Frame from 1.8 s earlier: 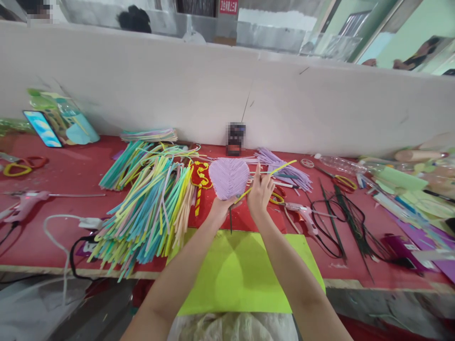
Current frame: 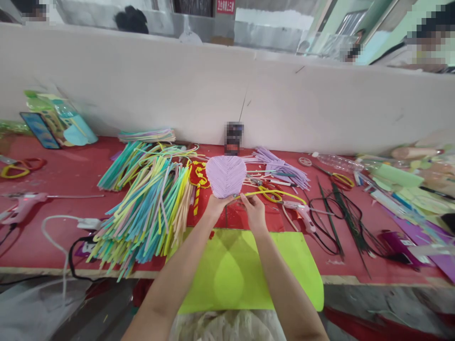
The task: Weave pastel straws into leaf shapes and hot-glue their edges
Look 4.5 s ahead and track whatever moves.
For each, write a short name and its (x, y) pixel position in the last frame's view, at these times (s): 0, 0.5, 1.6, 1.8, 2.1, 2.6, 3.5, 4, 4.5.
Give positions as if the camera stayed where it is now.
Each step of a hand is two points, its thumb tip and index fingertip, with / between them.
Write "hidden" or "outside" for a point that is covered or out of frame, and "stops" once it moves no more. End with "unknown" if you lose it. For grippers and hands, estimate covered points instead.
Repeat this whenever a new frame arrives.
lavender woven leaf on a stem: (227, 176) (229, 176) (234, 178) (234, 179) (238, 180) (241, 183) (209, 170) (211, 170) (213, 172)
yellow pipe cleaner: (270, 191) (270, 187) (263, 173) (261, 172) (264, 169) (261, 168) (278, 177) (265, 179) (273, 175)
left hand: (237, 196)/(232, 189) (238, 197)/(234, 188) (240, 201)/(238, 192) (241, 201)/(239, 192) (242, 205)/(240, 196) (243, 208)/(242, 199) (223, 186)/(219, 180) (224, 187)/(221, 180) (226, 187)/(223, 183)
right hand: (242, 195)/(242, 198) (248, 193)/(248, 196) (256, 181)/(252, 184) (257, 179)/(253, 182) (261, 173)/(256, 178) (258, 168)/(255, 171) (269, 161)/(271, 167) (271, 169)/(275, 165) (256, 166)/(257, 166)

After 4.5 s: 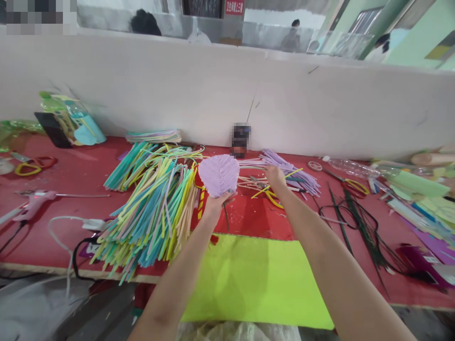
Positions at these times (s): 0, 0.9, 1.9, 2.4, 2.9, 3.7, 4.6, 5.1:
lavender woven leaf on a stem: (219, 175) (218, 175) (225, 177) (227, 178) (231, 179) (248, 185) (271, 203) (217, 171)
mint green pipe cleaner: hidden (279, 177) (276, 180) (274, 182) (277, 182) (279, 171) (318, 184) (289, 172)
left hand: (232, 191)/(229, 186) (230, 190)/(230, 185) (235, 193)/(235, 187) (235, 194)/(236, 189) (240, 200)/(237, 194) (252, 210)/(248, 203) (239, 212)/(255, 196) (234, 191)/(230, 183)
right hand: (263, 169)/(264, 169) (264, 184)/(260, 188) (266, 183)/(263, 187) (266, 184)/(264, 187) (266, 185)/(264, 190) (275, 174)/(268, 176) (294, 183)/(283, 187) (301, 167)/(296, 171)

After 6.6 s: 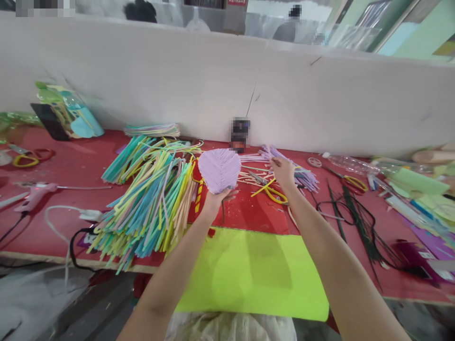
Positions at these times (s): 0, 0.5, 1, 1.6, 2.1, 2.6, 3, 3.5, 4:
lavender woven leaf on a stem: (219, 170) (223, 174) (230, 187) stops
yellow pipe cleaner: (269, 184) (269, 184) (269, 184) (269, 184) (269, 184) (269, 184) (282, 174) (269, 162) (261, 169)
pink pipe cleaner: (273, 161) (316, 146) (262, 179) (253, 170) (252, 182) (233, 180) (231, 176) (233, 168) (233, 167)
left hand: (232, 188)/(230, 182) (232, 187)/(231, 184) (229, 191)/(224, 203) (240, 198)/(240, 205) (238, 197)/(239, 203) (224, 194)/(225, 198) (223, 190)/(224, 194) stops
right hand: (271, 160)/(269, 160) (286, 154)/(283, 156) (262, 179)/(260, 181) (247, 184)/(245, 185) (259, 178)/(255, 185) (271, 183)/(270, 180) (264, 182)/(261, 182) (275, 167)/(274, 167) (267, 171)/(267, 172)

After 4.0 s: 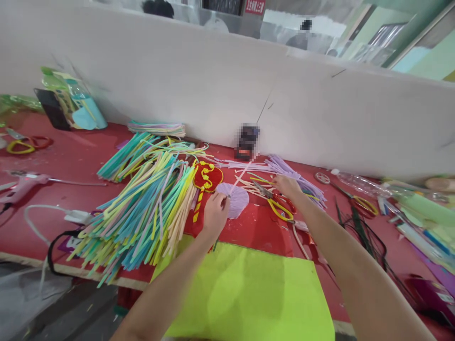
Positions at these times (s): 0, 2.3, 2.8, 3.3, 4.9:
yellow pipe cleaner: (270, 183) (283, 174) stops
pink pipe cleaner: (240, 177) (232, 174) (231, 175) (232, 175) (248, 188)
yellow-handled scissors: (277, 207) hidden (293, 203) (285, 200) (287, 201)

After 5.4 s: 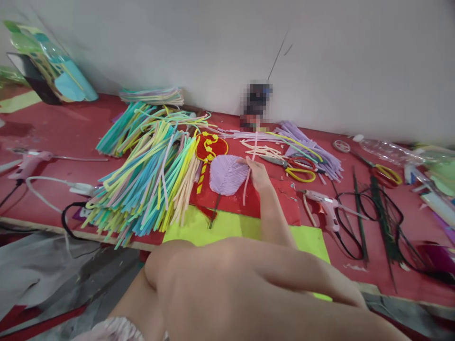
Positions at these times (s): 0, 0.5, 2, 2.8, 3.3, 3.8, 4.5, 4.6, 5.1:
lavender woven leaf on a stem: (228, 174) (255, 153) (273, 160) (269, 165) (270, 165) (272, 164) (265, 161) stops
pink pipe cleaner: (252, 161) (282, 151) (287, 167) (284, 170) (284, 169) (335, 165) (296, 168) (307, 174) (279, 170)
right hand: (247, 157)/(241, 162) (276, 148)/(260, 149) (280, 164)/(264, 165) (281, 164)/(266, 166) (280, 163)/(266, 165) (312, 165)/(288, 167) (289, 163)/(275, 164) (296, 165)/(282, 163) (276, 163)/(263, 175)

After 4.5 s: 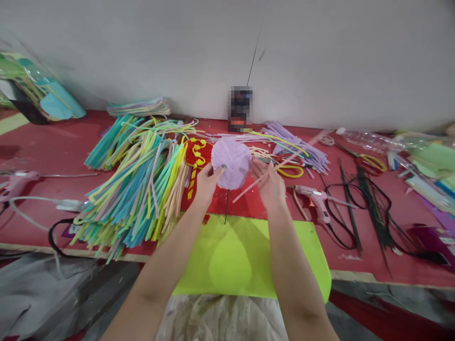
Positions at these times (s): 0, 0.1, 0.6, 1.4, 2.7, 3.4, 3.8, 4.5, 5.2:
lavender woven leaf on a stem: (231, 162) (233, 161) (231, 160) (238, 152) (248, 159) (266, 152) (265, 152) (264, 152) (252, 156)
pink pipe cleaner: (279, 166) (290, 170) (263, 170) (277, 164) (265, 173) (284, 165) (283, 166) (283, 164) (271, 167)
left hand: (225, 168)/(223, 164) (224, 167)/(221, 163) (224, 166)/(220, 160) (236, 172)/(233, 170) (242, 178)/(239, 175) (248, 187)/(244, 189) (250, 189)/(242, 190) (248, 188)/(240, 189) (244, 177)/(241, 180)
right hand: (272, 162)/(259, 164) (279, 163)/(266, 162) (259, 163)/(249, 175) (265, 162)/(254, 168) (252, 167)/(258, 182) (267, 163)/(271, 178) (267, 163)/(271, 177) (266, 164)/(270, 177) (258, 166)/(262, 177)

